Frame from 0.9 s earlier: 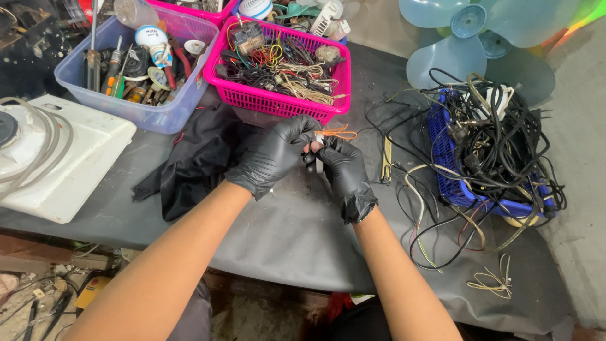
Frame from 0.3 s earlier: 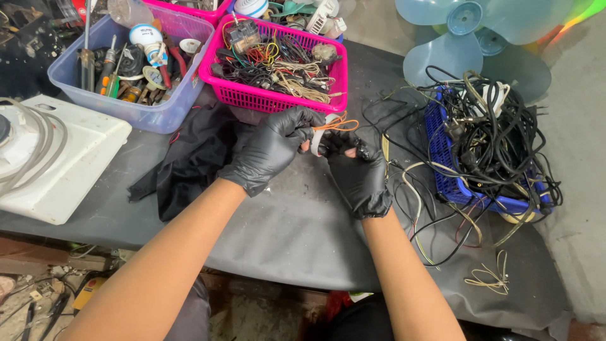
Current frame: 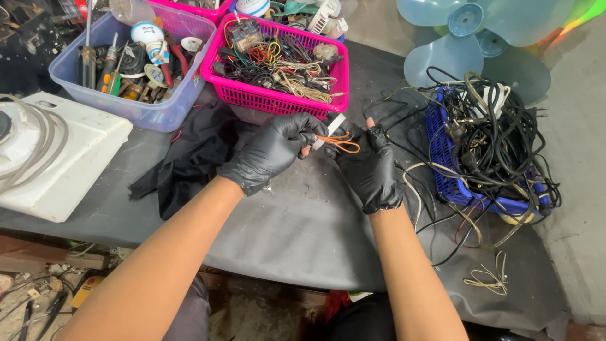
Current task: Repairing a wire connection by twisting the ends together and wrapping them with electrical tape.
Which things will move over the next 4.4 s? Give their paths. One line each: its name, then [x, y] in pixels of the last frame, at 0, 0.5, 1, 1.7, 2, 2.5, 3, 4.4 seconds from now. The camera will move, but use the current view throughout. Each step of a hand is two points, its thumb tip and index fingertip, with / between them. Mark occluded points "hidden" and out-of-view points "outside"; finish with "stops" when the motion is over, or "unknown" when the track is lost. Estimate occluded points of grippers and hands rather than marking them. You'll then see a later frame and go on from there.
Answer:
thin orange wire bundle: [336, 141] [334, 150] [324, 136] [320, 130] [324, 116] [327, 119] [335, 112] [351, 124]
tape roll with white core: [329, 132] [336, 125] [328, 114] [322, 114] [314, 134] [318, 141] [317, 157] [332, 161]
left hand: [314, 136]/[324, 135] [320, 148]/[325, 148] [313, 139]/[312, 135] [308, 138]/[308, 139] [304, 122]/[305, 128] [310, 121]/[310, 127] [312, 109]/[315, 120] [329, 129]/[331, 135]
right hand: [360, 119]/[339, 121] [337, 126]/[341, 126] [329, 132]/[334, 128] [315, 138]/[324, 131] [306, 153]/[317, 154] [305, 171]/[315, 171] [306, 188]/[313, 178] [379, 157]/[382, 152]

